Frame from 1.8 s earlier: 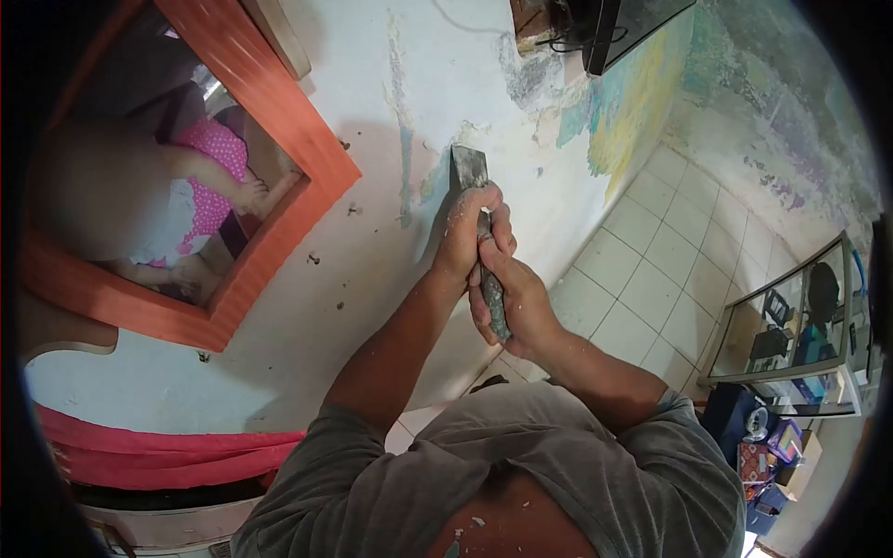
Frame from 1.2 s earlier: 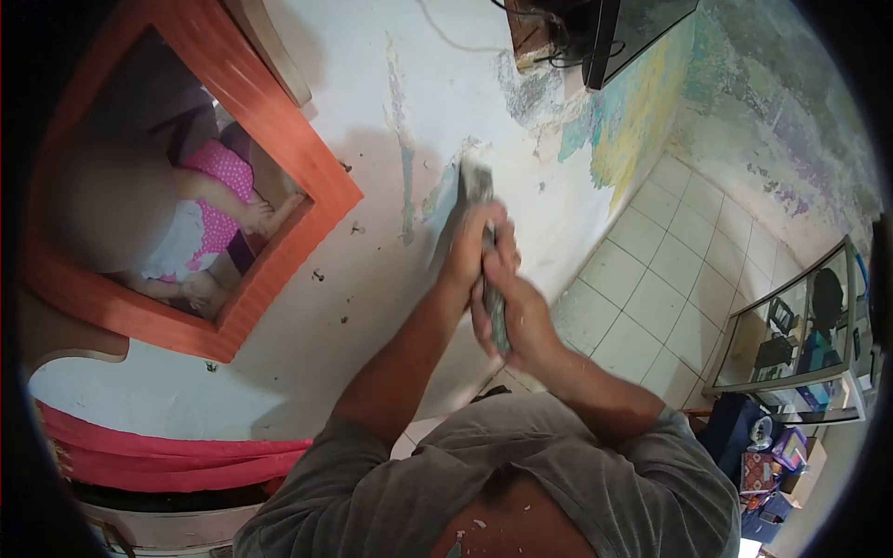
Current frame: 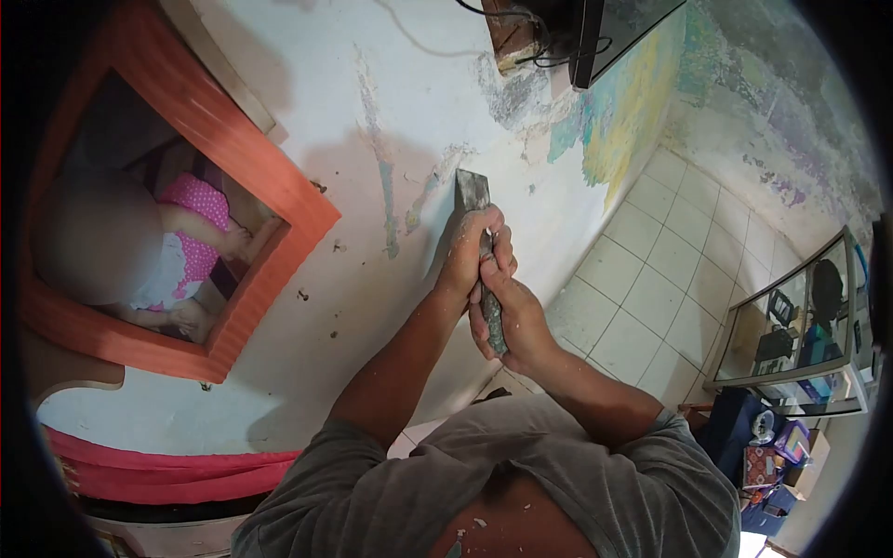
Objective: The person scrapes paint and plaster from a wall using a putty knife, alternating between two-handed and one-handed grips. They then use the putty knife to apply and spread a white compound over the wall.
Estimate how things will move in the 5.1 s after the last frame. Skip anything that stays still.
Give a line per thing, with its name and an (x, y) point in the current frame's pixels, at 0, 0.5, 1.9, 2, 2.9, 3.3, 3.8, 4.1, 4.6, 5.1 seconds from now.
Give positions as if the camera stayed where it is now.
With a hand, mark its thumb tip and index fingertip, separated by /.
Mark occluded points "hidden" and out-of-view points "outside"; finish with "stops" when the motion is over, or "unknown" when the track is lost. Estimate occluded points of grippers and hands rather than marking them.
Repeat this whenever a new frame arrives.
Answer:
metal putty knife: (486, 254) (512, 232) (592, 95) (582, 98) (576, 99) (569, 109) (576, 107) (567, 113) (574, 108) (569, 115)
left hand: (491, 208)/(498, 229) (507, 195)/(524, 200) (400, 317)/(387, 302) stops
right hand: (494, 260)/(473, 297) (565, 260)/(542, 272) (686, 61)/(676, 94) (663, 54)/(652, 87) (656, 56)/(649, 79) (642, 65)/(636, 92) (652, 72)/(644, 96) (644, 74)/(639, 95) (658, 74)/(648, 100) (664, 76)/(654, 101)

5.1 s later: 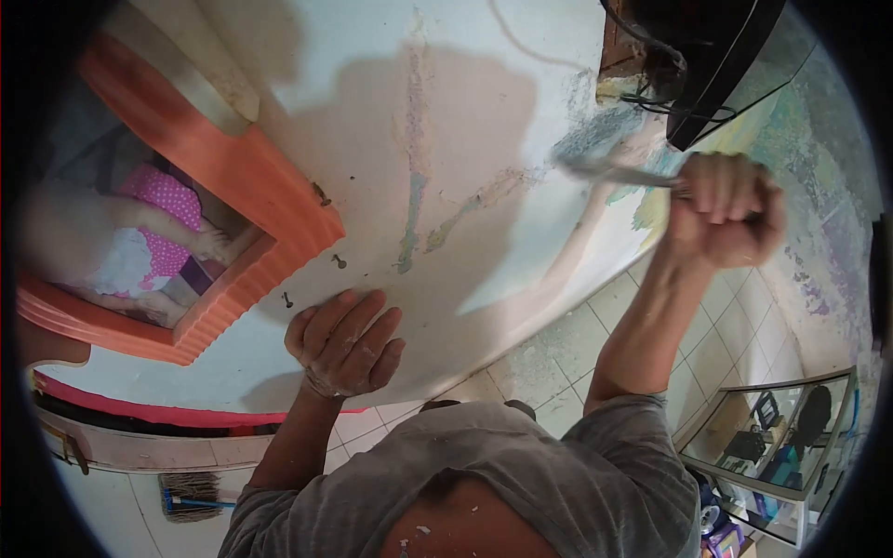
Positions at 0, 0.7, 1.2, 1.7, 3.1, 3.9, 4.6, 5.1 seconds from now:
metal putty knife: (660, 181) (633, 167) (648, 167) (697, 157) (652, 159) (712, 142) (654, 151) (610, 171)
left hand: (395, 337)/(392, 317) (398, 339)/(392, 314) (395, 336)/(393, 314) (397, 338)/(394, 314) (397, 337)/(392, 315) (398, 336)/(394, 315) (372, 385)/(362, 364) (263, 358)/(294, 348)
right hand: (779, 190)/(758, 213) (751, 151)/(730, 173) (763, 162)/(740, 190) (812, 196)/(794, 212) (768, 156)/(752, 185) (828, 184)/(808, 204) (782, 143)/(764, 173) (753, 145)/(732, 184)

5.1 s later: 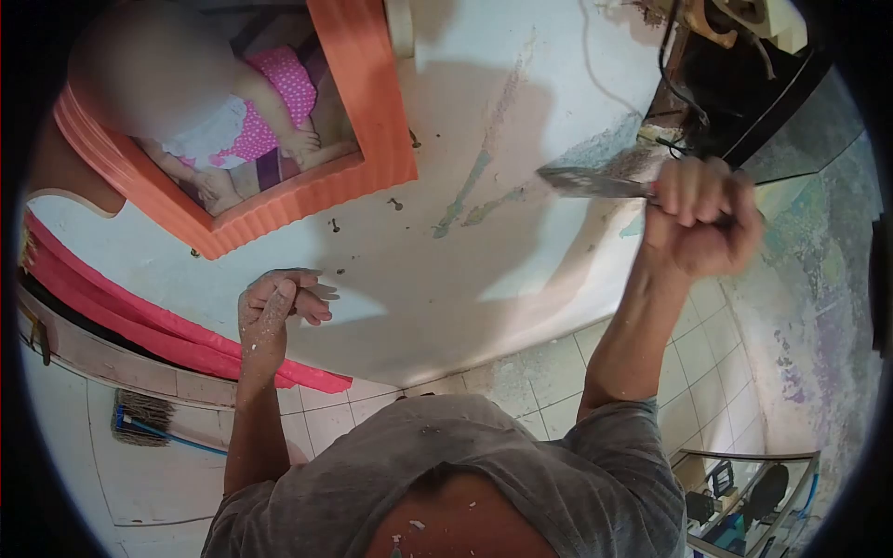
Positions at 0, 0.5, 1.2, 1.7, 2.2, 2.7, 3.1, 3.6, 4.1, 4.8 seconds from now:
metal putty knife: (636, 190) (626, 194) (696, 187) (667, 188) (669, 195) (576, 201) (675, 188) (646, 186) (621, 170) (688, 168)
right hand: (753, 193)/(730, 219) (742, 192)/(718, 222) (808, 223)/(778, 247) (800, 232)/(774, 249) (807, 240)/(773, 259) (690, 174)/(667, 214) (801, 232)/(765, 256) (796, 223)/(769, 243) (748, 158)/(725, 192) (792, 193)/(771, 213)

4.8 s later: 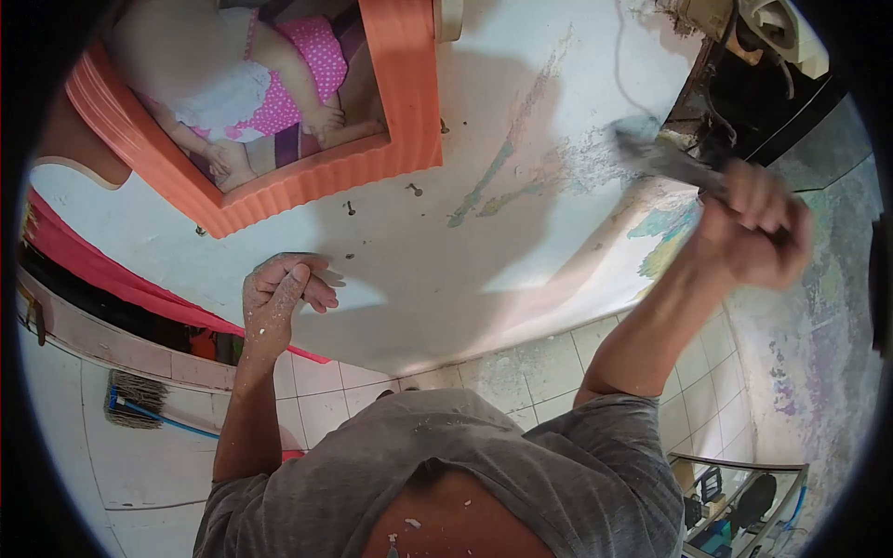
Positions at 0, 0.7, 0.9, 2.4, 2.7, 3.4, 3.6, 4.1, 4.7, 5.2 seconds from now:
metal putty knife: (703, 177) (702, 181) (661, 170) (677, 155) (673, 151) (694, 150) (653, 142) (671, 156) (605, 180) (517, 284)
right hand: (800, 211)/(779, 227) (826, 240)/(795, 259) (788, 194)/(763, 223) (820, 204)/(794, 229) (813, 190)/(782, 218) (823, 178)/(790, 207) (810, 156)/(785, 190) (820, 191)/(793, 206) (746, 169)/(720, 197) (440, 395)/(465, 342)

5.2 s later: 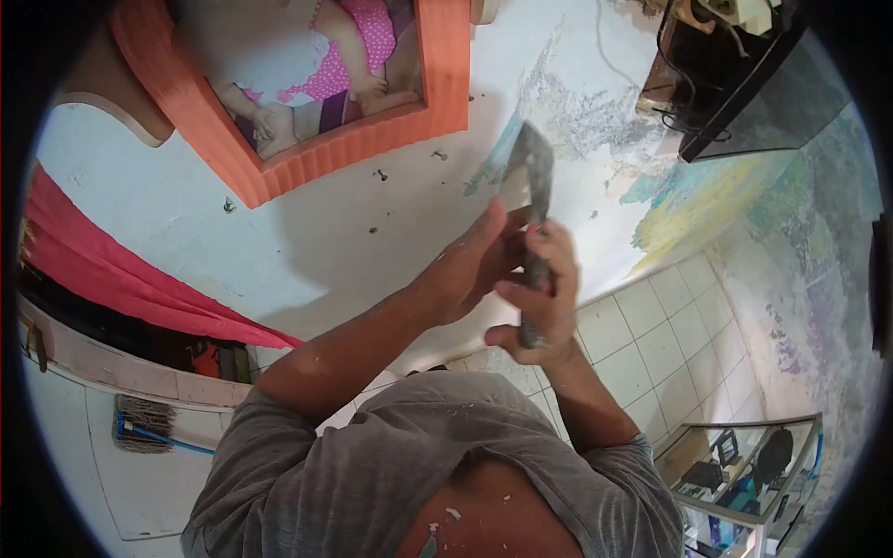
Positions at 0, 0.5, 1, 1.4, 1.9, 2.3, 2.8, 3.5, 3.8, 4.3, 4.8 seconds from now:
metal putty knife: (537, 230) (486, 261) (491, 259) (499, 270) (511, 249) (514, 257) (535, 213) (546, 209) (555, 198) (496, 267) (494, 268)
left hand: (486, 198)/(546, 222) (508, 214)/(526, 235) (521, 222)/(524, 243) (530, 224)/(534, 245) (541, 210)/(542, 230) (546, 217)/(548, 235) (569, 187)/(567, 204) (577, 182)/(576, 202) (587, 172)/(586, 192) (524, 228)/(525, 248) (526, 232)/(527, 250)
right hand: (478, 345)/(497, 289) (481, 300)/(482, 285) (494, 281)/(472, 281) (505, 283)/(509, 253) (514, 270)/(493, 278) (523, 271)/(504, 277) (531, 240)/(522, 219) (544, 235)/(537, 213) (553, 223)/(531, 220) (497, 285)/(482, 289) (498, 283)/(510, 255)

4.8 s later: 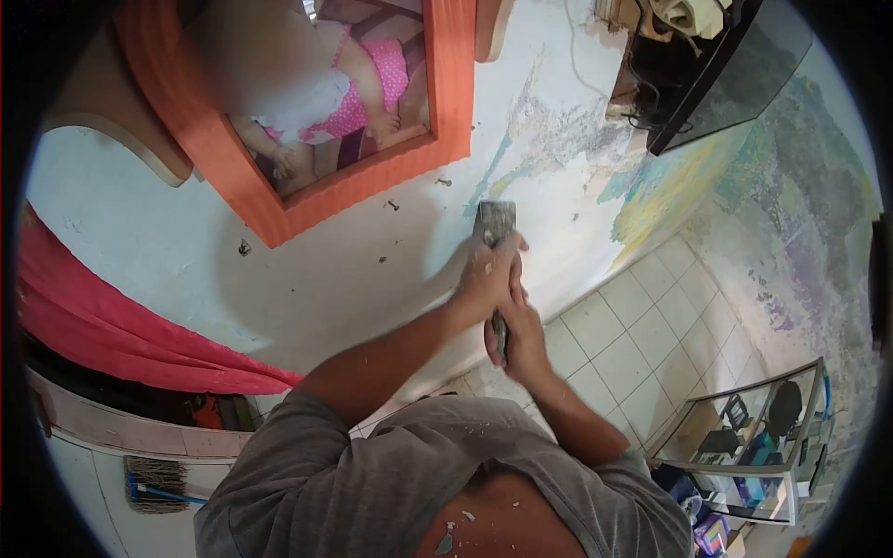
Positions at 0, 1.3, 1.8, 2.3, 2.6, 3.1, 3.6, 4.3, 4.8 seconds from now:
metal putty knife: (497, 280) (507, 261) (501, 274) (520, 222) (515, 248) (513, 273) (521, 249) (531, 246) (533, 233)
left hand: (522, 243)/(524, 260) (533, 228)/(533, 244) (524, 227)/(529, 246) (545, 195)/(545, 211) (543, 211)/(542, 229) (540, 226)/(540, 246) (543, 213)/(543, 231) (556, 209)/(557, 229) (562, 199)/(561, 216)
right hand: (505, 294)/(508, 266) (515, 281)/(499, 301) (511, 275)/(492, 289) (523, 248)/(498, 253) (521, 262)/(501, 269) (523, 275)/(504, 293) (526, 262)/(507, 278) (534, 261)/(519, 258) (544, 244)/(524, 265)

